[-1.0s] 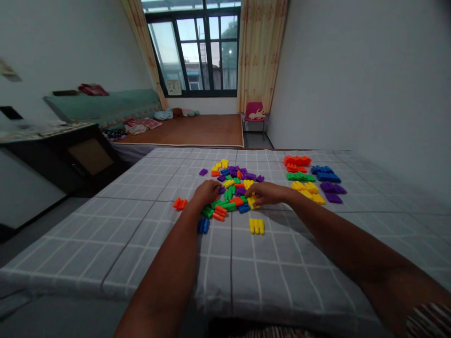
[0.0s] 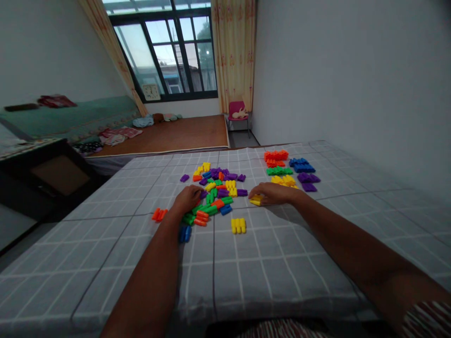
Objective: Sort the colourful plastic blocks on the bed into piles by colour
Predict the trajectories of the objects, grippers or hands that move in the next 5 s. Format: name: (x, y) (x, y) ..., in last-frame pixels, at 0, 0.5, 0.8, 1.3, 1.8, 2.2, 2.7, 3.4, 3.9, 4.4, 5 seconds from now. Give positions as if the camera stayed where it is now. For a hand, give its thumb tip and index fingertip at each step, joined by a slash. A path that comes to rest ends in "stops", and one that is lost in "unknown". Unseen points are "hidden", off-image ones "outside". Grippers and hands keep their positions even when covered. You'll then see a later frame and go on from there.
yellow plastic block: (256, 201) (294, 172) (300, 175) (267, 184) stops
yellow plastic block: (210, 187) (210, 187) (210, 187) (210, 187) (210, 187) (210, 187) (210, 187) (210, 187) (214, 189) (219, 191) (270, 179)
left hand: (200, 193)/(205, 192) (200, 192)/(204, 192) (201, 192)/(204, 192) (200, 193)/(204, 192) (201, 193)/(205, 192) (200, 193)/(205, 192) (201, 194)/(205, 194) (192, 192)/(196, 187) (209, 190)/(210, 190) (218, 191)/(217, 188) (217, 191)/(218, 188)
right hand: (261, 209)/(250, 200) (297, 175)/(293, 169) (300, 177)/(296, 171) (267, 188)/(264, 180) (251, 206)/(242, 201) (244, 228)/(232, 219) (232, 189)/(229, 185) (233, 199)/(230, 197) (221, 191)/(211, 186) (220, 199)/(215, 183) (269, 182)/(265, 175)

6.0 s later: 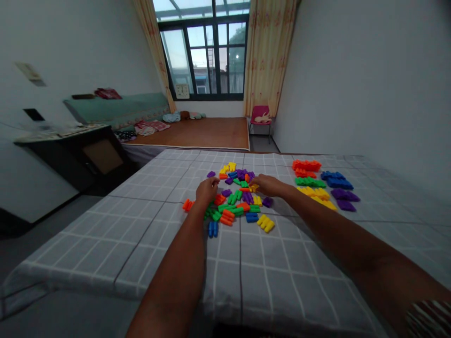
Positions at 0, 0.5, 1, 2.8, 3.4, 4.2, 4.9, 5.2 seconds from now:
purple plastic block: (260, 179) (260, 179) (260, 179) (260, 179) (258, 178) (278, 195) (371, 193) (369, 205)
left hand: (215, 184)/(220, 182) (232, 190)/(237, 188) (238, 194)/(243, 193) (234, 191)/(237, 189) (226, 192)/(231, 191) stops

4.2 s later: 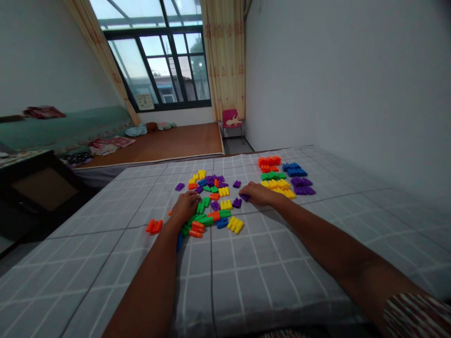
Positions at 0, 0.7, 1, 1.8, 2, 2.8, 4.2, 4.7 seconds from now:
purple plastic block: (245, 196) (319, 177) (319, 188) hidden hidden (322, 192) stops
purple plastic block: hidden hidden hidden hidden hidden hidden (225, 183) (235, 177)
left hand: (197, 201)/(202, 200) (198, 200)/(201, 199) (198, 200)/(201, 200) (198, 201)/(202, 200) (197, 202)/(203, 201) (198, 204)/(203, 202) (198, 203)/(204, 202) (190, 194)/(197, 190)
right hand: (250, 200)/(240, 197) (320, 184)/(316, 176) (322, 192)/(314, 186) (307, 195)/(299, 193) (292, 187)/(291, 188) (216, 201)/(212, 196) (230, 184)/(225, 184) (240, 182)/(235, 176)

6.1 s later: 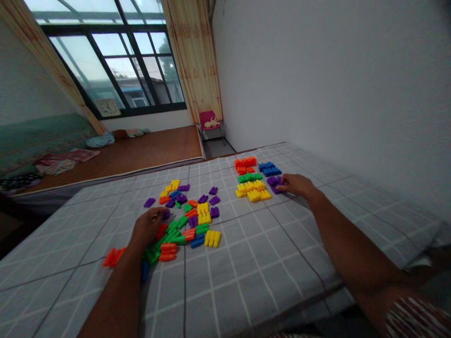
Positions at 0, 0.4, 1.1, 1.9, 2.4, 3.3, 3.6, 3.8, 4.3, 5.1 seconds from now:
orange plastic block: (189, 235) (189, 235) (189, 235) (195, 219) (208, 213) (249, 166) (249, 169) (248, 171) (243, 176) (243, 176)
orange plastic block: (168, 252) (168, 252) (168, 252) (168, 252) (168, 252) (168, 252) (168, 252) (168, 252) (168, 252) (192, 229)
left hand: (161, 214)/(167, 211) (159, 214)/(165, 209) (148, 224)/(153, 219) (175, 215)/(182, 208) (177, 218)/(180, 212) (173, 218)/(178, 216) (174, 218)/(178, 216) (172, 217)/(176, 214) (142, 211)/(148, 207) (155, 213)/(161, 208)
right hand: (277, 188)/(283, 185) (277, 184)/(285, 183) (214, 219)/(212, 218) (196, 216)/(190, 212) (212, 204)/(210, 206) (248, 168)/(248, 165) (251, 172)/(249, 168) (253, 167)/(250, 165) (180, 244)/(168, 250) (191, 236)/(186, 230)

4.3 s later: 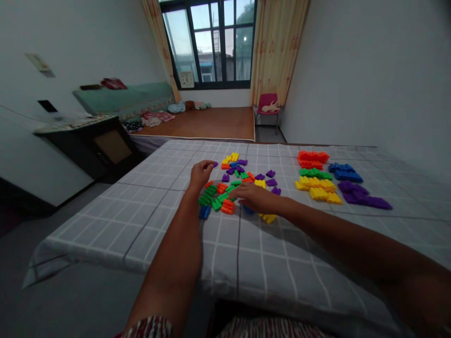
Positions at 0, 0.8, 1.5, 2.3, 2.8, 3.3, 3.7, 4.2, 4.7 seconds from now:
orange plastic block: (228, 207) (247, 196) (320, 149) (313, 153) hidden hidden hidden hidden hidden
orange plastic block: (193, 191) (193, 191) (193, 191) (193, 191) (193, 191) (189, 195) (208, 183) (260, 186) (263, 176)
left hand: (212, 166)/(215, 164) (221, 171)/(224, 169) (222, 176)/(223, 175) (221, 177)/(223, 176) (203, 161)/(205, 159) (177, 157)/(179, 154) (189, 161)/(191, 158) (206, 166)/(207, 165) (212, 169)/(212, 169)
right hand: (239, 202)/(230, 202) (246, 200)/(242, 194) (318, 152)/(316, 149) (314, 153)/(310, 149) (281, 160)/(276, 158) (190, 209)/(186, 203) (214, 188)/(208, 182) (261, 182)/(260, 180) (267, 182)/(260, 176)

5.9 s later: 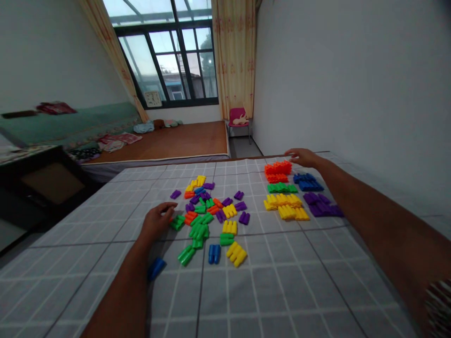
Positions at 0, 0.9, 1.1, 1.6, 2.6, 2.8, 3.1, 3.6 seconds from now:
orange plastic block: (218, 203) (222, 200) (230, 212) (232, 213) (283, 177) (282, 176) (284, 176) (280, 181)
left hand: (174, 209)/(176, 206) (190, 212)/(197, 208) (191, 213)/(197, 209) (192, 213)/(196, 209) (192, 215)/(196, 211) (191, 215)/(196, 211) (191, 215)/(196, 211) (194, 216)/(201, 213)

